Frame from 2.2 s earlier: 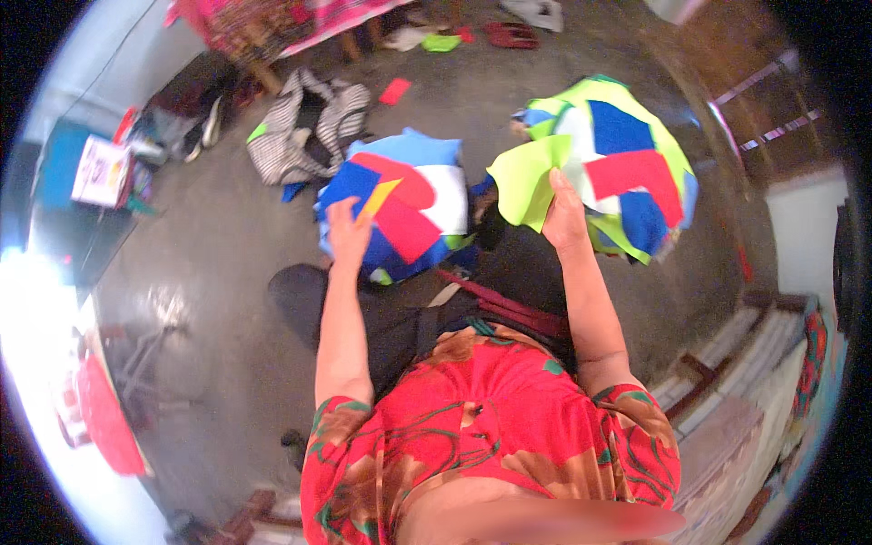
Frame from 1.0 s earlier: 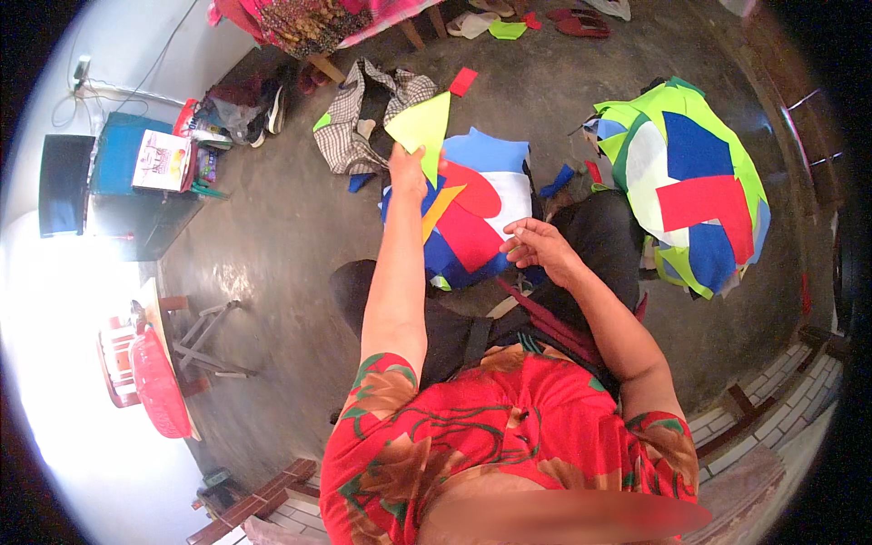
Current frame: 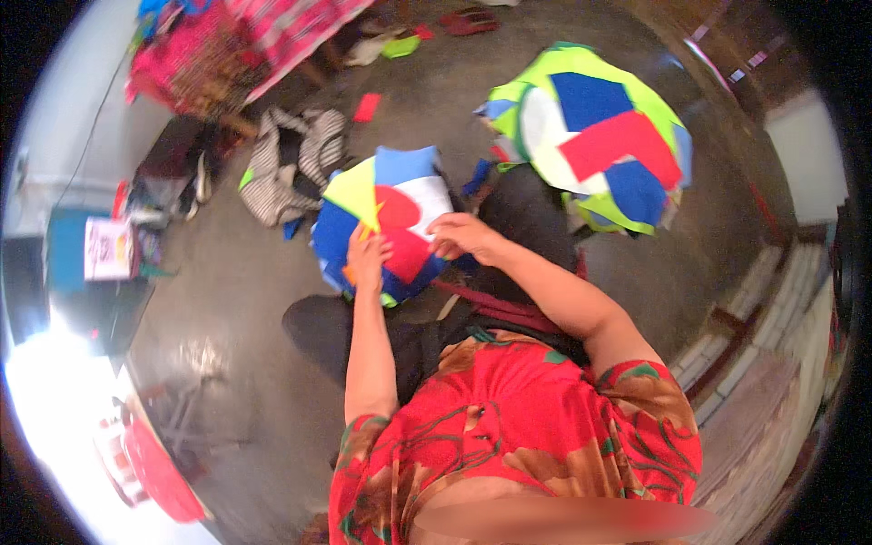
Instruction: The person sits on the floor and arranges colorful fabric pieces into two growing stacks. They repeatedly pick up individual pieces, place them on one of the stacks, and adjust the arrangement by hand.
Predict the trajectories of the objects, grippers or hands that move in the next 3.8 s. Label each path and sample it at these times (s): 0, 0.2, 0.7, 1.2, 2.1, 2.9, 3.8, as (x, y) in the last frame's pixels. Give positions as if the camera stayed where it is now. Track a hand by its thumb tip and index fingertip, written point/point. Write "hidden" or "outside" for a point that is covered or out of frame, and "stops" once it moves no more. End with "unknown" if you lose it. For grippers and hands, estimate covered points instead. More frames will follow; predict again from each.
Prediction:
blue rectangular fabric piece: (590, 99) (590, 99) (590, 99) (590, 99) (589, 96) (593, 85) (505, 178)
left hand: (379, 236)/(363, 224) (390, 244)/(383, 232) stops
right hand: (435, 230)/(428, 234) (432, 231)/(424, 235) (443, 234)/(435, 233) (574, 131)/(597, 101) (575, 128)/(578, 107) (607, 103)/(600, 97) (535, 166)/(518, 168)

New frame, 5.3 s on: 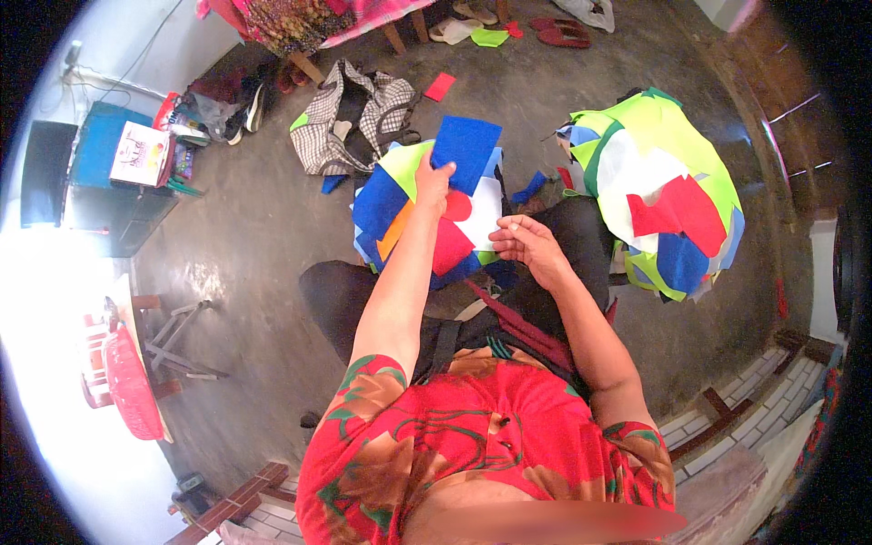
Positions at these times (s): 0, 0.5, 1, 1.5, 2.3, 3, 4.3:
long red fabric strip: (659, 211) (659, 211) (659, 211) (655, 213) (663, 207) (480, 252) (481, 179)
left hand: (453, 167)/(437, 148) (442, 182)/(436, 170) (435, 232)/(433, 223) (435, 231)/(436, 224) (441, 229)/(441, 225) (475, 250)/(486, 245) (472, 203)/(467, 193)
right hand: (514, 224)/(502, 224) (513, 225)/(501, 226) (501, 235)/(492, 233) (635, 227)/(646, 215) (658, 213)/(662, 204) (484, 261)/(486, 254) (476, 279)/(477, 272)

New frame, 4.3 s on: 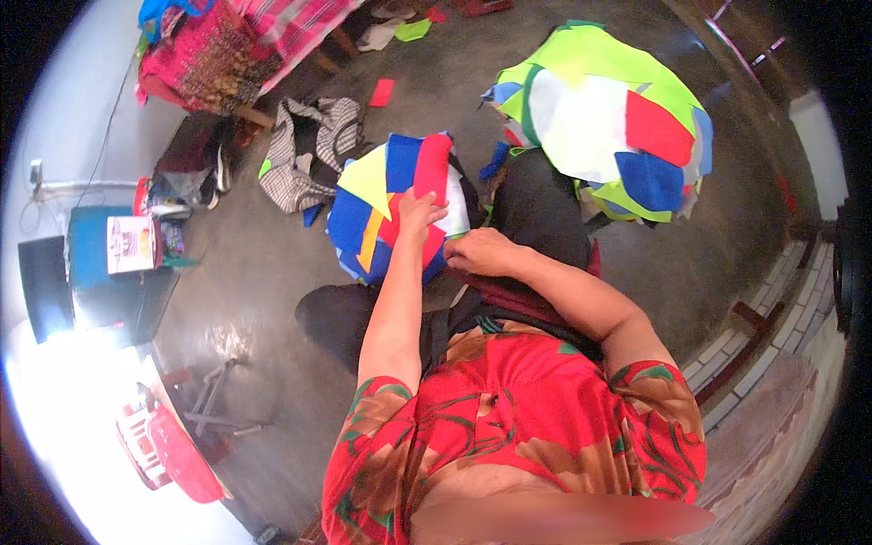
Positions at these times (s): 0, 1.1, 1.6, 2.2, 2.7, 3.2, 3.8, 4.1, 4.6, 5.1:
wide red fabric piece: (658, 129) (658, 129) (657, 122) (611, 120) (457, 257) (417, 230) (439, 194) stops
rounded blue fabric piece: (650, 181) (650, 181) (650, 181) (650, 181) (650, 181) (650, 181) (650, 181) (650, 181) (650, 181) (666, 170)
left hand: (432, 194)/(425, 187) (416, 242)/(416, 234) (415, 241)/(415, 234) (417, 238)/(417, 232) (453, 254)/(446, 224) (425, 221)/(419, 211) (438, 207)/(430, 195) (442, 215)/(434, 207) (419, 248)/(416, 240) (420, 249)/(419, 241)
right hand: (452, 264)/(453, 258) (618, 146)/(631, 120) (634, 139)/(640, 126) (649, 109)/(638, 95) (459, 238)/(456, 241) (494, 178)/(485, 182) (488, 181)/(479, 186) (489, 179)/(481, 183) (486, 197)/(483, 196) (623, 182)/(642, 166)

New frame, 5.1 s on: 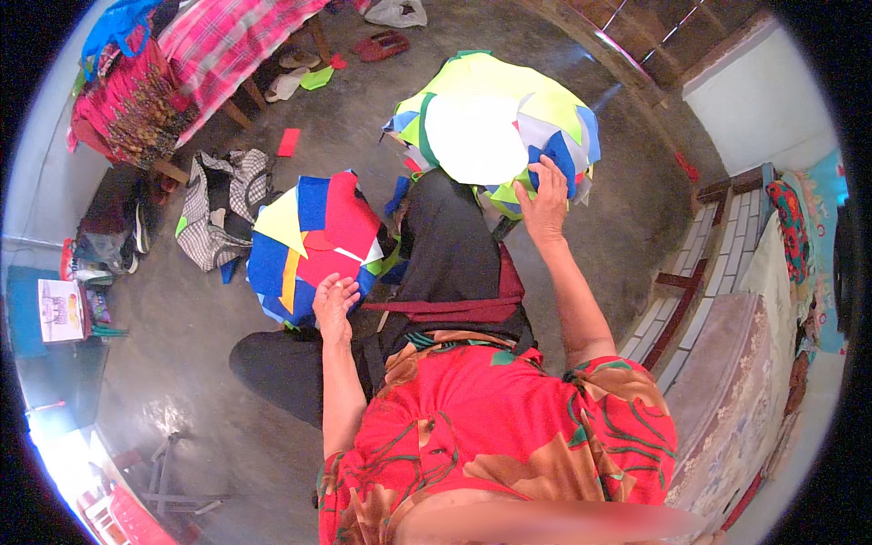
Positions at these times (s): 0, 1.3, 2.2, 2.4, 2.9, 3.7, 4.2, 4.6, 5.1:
rounded blue fabric piece: (556, 162) (430, 221) (291, 265) (285, 234) (298, 262) (295, 267) stops
left hand: (339, 282)/(336, 275) (359, 278)/(373, 264) (302, 262)/(288, 245) (273, 245)/(253, 228) (295, 278)/(279, 272) (292, 288)/(271, 278) (315, 283)/(297, 268) stops
right hand: (519, 184)/(534, 166) (472, 179)/(452, 172) (395, 228)/(385, 233) (391, 233)/(382, 239) (388, 242)/(381, 244) (379, 250)/(374, 252) (454, 197)/(446, 195) (550, 130)/(557, 111) (557, 120)/(562, 117)

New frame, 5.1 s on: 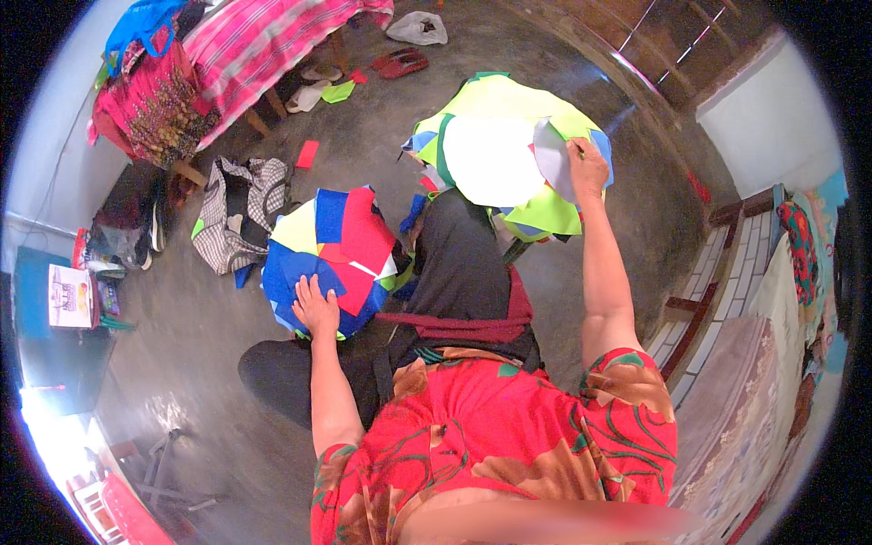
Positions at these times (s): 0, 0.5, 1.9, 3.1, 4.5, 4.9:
lime green triangular fabric piece: (570, 129) (420, 209) (352, 257) (352, 274) stops
right hand: (570, 144)/(575, 141) (440, 181)/(431, 178) (377, 274)/(373, 261) (371, 269)/(369, 264) (428, 199)/(420, 196) (427, 199)/(419, 197)

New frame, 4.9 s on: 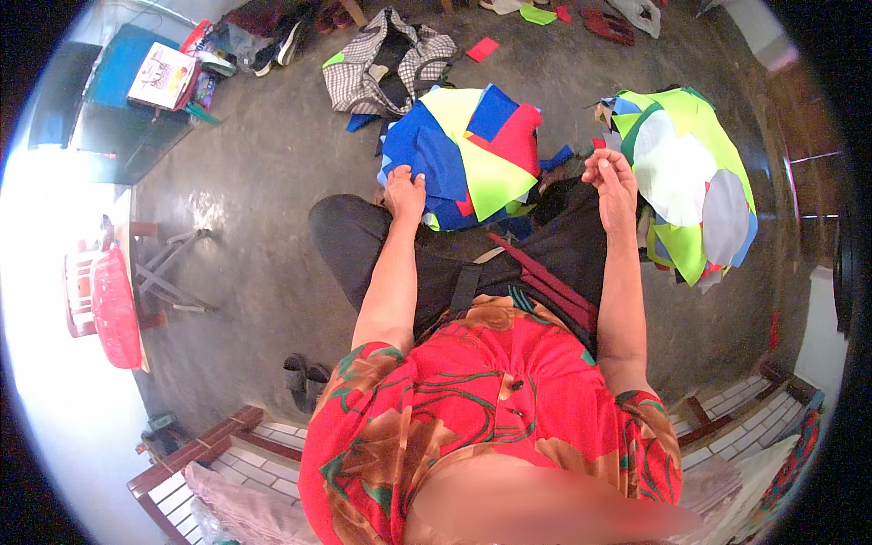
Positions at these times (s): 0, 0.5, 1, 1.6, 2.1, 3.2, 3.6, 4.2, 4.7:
gray oval fabric piece: (725, 217) (725, 217) (725, 217) (725, 217) (725, 217) (727, 212) (733, 214) (690, 184) (459, 128)
left hand: (423, 178)/(411, 169) (423, 181)/(413, 179) (444, 180)/(424, 156) (470, 198)/(457, 167) (471, 198)/(456, 166) unknown
right hand: (605, 160)/(598, 153) (605, 161)/(599, 153) (594, 162)/(588, 155) (704, 209)/(729, 201) (704, 220)/(717, 208) (709, 228)/(718, 215) (728, 231)/(726, 225) (722, 187)/(711, 163) (514, 108)/(494, 105)

